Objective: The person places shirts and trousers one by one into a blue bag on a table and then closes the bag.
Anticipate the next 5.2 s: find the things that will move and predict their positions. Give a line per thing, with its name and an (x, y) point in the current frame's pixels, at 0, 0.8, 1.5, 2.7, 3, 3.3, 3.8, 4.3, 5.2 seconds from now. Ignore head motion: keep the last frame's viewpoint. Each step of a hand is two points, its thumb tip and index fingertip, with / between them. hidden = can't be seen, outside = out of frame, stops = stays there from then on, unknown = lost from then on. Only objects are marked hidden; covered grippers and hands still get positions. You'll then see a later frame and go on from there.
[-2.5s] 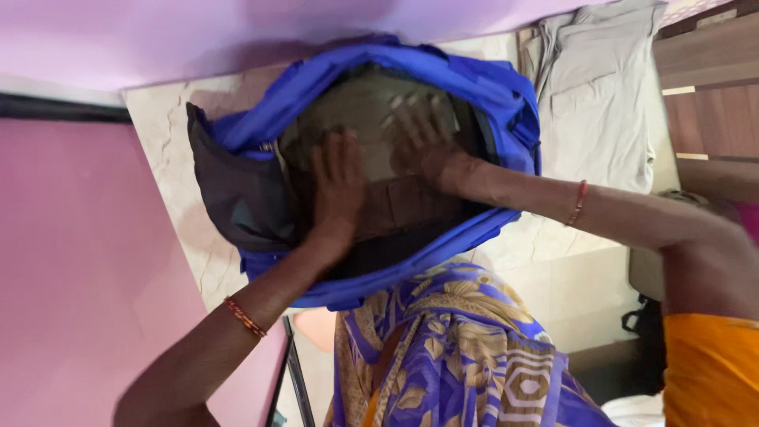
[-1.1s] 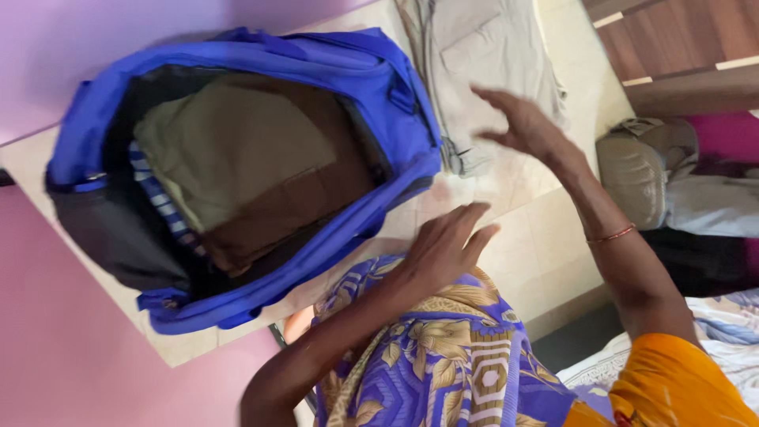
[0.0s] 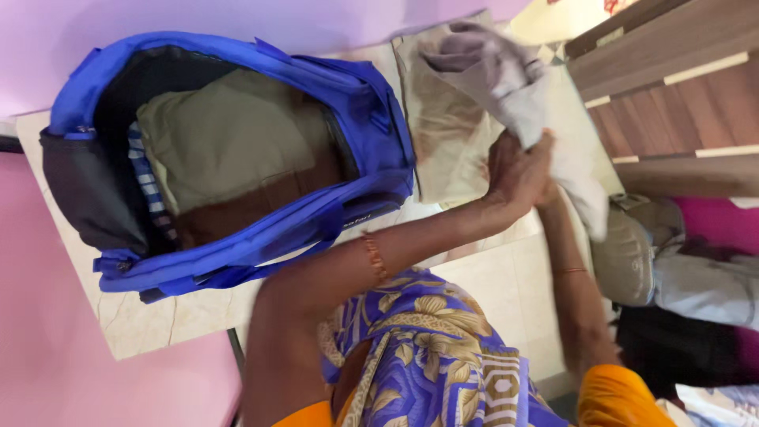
light grey cargo trousers: (524, 113) (281, 221) (307, 106) (286, 136) (294, 157) (288, 153) (256, 132) stops
pale beige trousers: (448, 128) (448, 128) (448, 128) (448, 128) (448, 128) (448, 128) (448, 128) (448, 128) (513, 94)
left hand: (547, 136)/(536, 132) (153, 177)/(170, 179) (228, 91)/(206, 79) (254, 204)/(226, 119) (265, 211)/(238, 132) (272, 191)/(235, 122) (306, 158)/(283, 114) (479, 200)/(465, 203) (508, 117)/(496, 123)
right hand: (539, 133)/(534, 133) (365, 127)/(363, 117) (348, 60)/(353, 50) (353, 138)/(290, 88) (360, 132)/(299, 103) (359, 164)/(306, 109) (360, 147)/(334, 102) (478, 199)/(474, 167) (540, 141)/(535, 126)

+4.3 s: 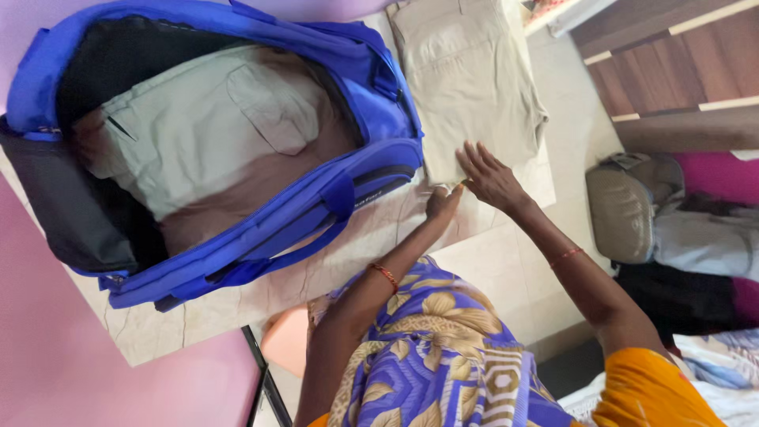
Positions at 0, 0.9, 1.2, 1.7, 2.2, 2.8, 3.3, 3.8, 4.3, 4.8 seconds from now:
pale beige trousers: (468, 85) (474, 76) (534, 103) (248, 168) (254, 138) (251, 114) (253, 100) (268, 123) (260, 132) (257, 137)
left hand: (470, 185)/(457, 188) (495, 97)/(483, 103) (577, 23)/(561, 19) (99, 114)/(123, 96) (194, 83)/(200, 61) (186, 100)/(172, 92) (167, 141)/(125, 116) (263, 185)/(256, 114) (215, 176)/(236, 106) (315, 175)/(262, 120)
right hand: (467, 184)/(462, 151) (526, 123)/(522, 106) (478, 103)/(462, 97) (401, 95)/(402, 82) (341, 45)/(349, 23) (298, 32)/(318, 33) (347, 57)/(352, 45) (337, 128)/(269, 93) (316, 130)/(255, 99) (289, 127)/(257, 101)

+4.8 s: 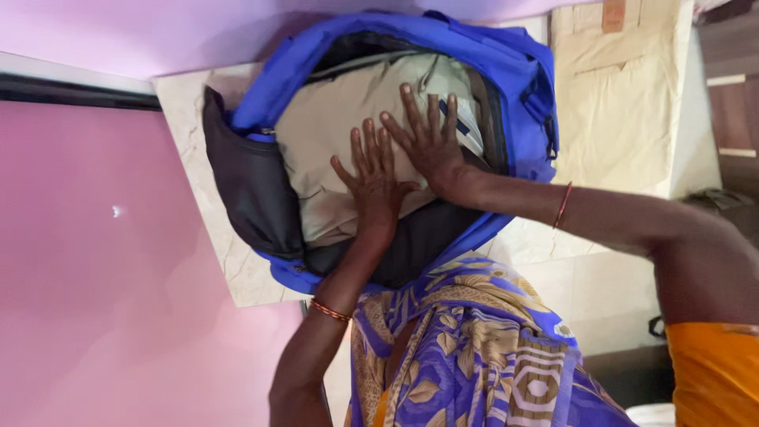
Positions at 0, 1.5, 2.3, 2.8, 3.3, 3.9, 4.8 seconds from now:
pale beige trousers: (374, 145) (394, 125) (391, 105) (383, 129) (392, 118) (400, 130) (400, 130)
khaki trousers with brown label: (614, 101) (614, 101) (614, 101) (614, 101) (614, 101) (614, 101) (701, 148)
left hand: (420, 187)/(381, 128) (354, 91)/(320, 71) (381, 114)/(317, 94) (398, 129)/(346, 61) (416, 99)/(363, 38) (633, 222)/(596, 227) (699, 173)/(681, 166)
right hand: (404, 135)/(381, 107) (398, 77)/(422, 40) (416, 125)/(462, 66) (412, 115)/(425, 49) (408, 90)/(426, 46) (614, 207)/(627, 176) (638, 169)/(598, 170)

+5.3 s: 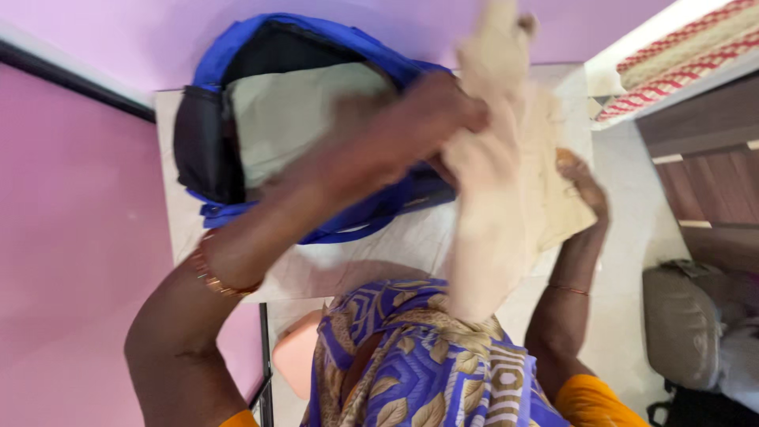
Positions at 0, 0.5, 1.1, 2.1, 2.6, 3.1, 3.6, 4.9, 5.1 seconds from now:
khaki trousers with brown label: (504, 178) (275, 167) (315, 135) (333, 152) (332, 149) (329, 153) (340, 151) (345, 157) (346, 167)
left hand: (460, 139)/(483, 124) (136, 164)/(148, 162) (222, 122)/(218, 125) (242, 143)/(219, 129) (268, 179)/(266, 93) (278, 194)/(260, 125) (297, 207)/(280, 133) (294, 188)/(272, 141) (259, 161)/(266, 124)
right hand: (546, 163)/(532, 158) (362, 112)/(358, 109) (371, 92)/(360, 58) (395, 86)/(403, 75) (366, 178)/(331, 94) (364, 190)/(318, 122) (325, 172)/(289, 150) (310, 165)/(276, 141) (288, 140)/(268, 113)

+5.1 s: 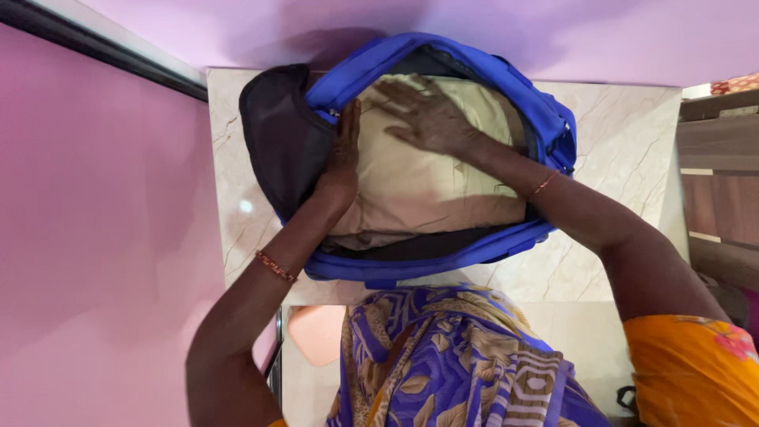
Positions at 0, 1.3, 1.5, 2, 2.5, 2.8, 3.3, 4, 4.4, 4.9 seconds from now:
khaki trousers with brown label: (425, 160) (435, 153) (423, 150) (419, 139) (431, 137) (419, 148) (427, 154) (416, 120) (424, 164) (450, 139)
left hand: (343, 146)/(359, 108) (372, 109)/(373, 81) (340, 141)/(355, 95) (364, 210)/(364, 135) (368, 221)/(354, 187) (369, 217)/(349, 185) (351, 137)/(380, 98) (418, 194)/(432, 129) (401, 145)/(388, 97) (386, 194)/(384, 140)
right hand: (389, 132)/(374, 101) (396, 111)/(391, 79) (438, 99)/(438, 71) (439, 207)/(402, 145) (345, 141)/(333, 119) (340, 131)/(335, 124) (464, 176)/(448, 86) (487, 140)/(474, 105) (475, 133)/(492, 96) (453, 214)/(402, 173)

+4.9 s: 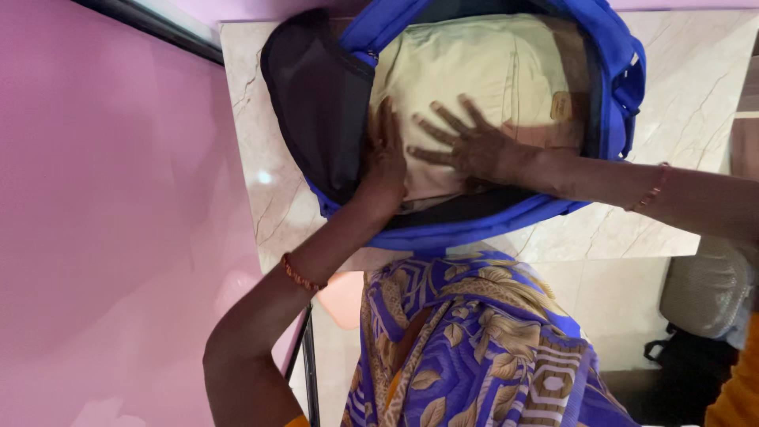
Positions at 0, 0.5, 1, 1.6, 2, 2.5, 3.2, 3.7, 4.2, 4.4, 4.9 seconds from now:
khaki trousers with brown label: (468, 107) (475, 128) (471, 125) (456, 130) (439, 130) (439, 113) (433, 116) (435, 95) (453, 120) (448, 124) (445, 139)
left hand: (398, 171)/(393, 112) (400, 228)/(399, 220) (387, 190)/(387, 182) (408, 66)/(399, 72) (376, 71)/(362, 61) (365, 78)/(355, 36) (398, 200)/(391, 187) (364, 182)/(366, 177) (379, 219)/(368, 203) (365, 127)/(364, 120) (386, 81)/(342, 52)
right hand: (471, 191)/(415, 149) (393, 149)/(368, 133) (372, 144)/(352, 125) (435, 58)/(448, 45) (465, 63)/(468, 33) (485, 83)/(509, 33) (470, 179)/(473, 157) (414, 182)/(382, 176) (353, 123)/(343, 117) (374, 97)/(354, 83) (416, 85)/(427, 50)

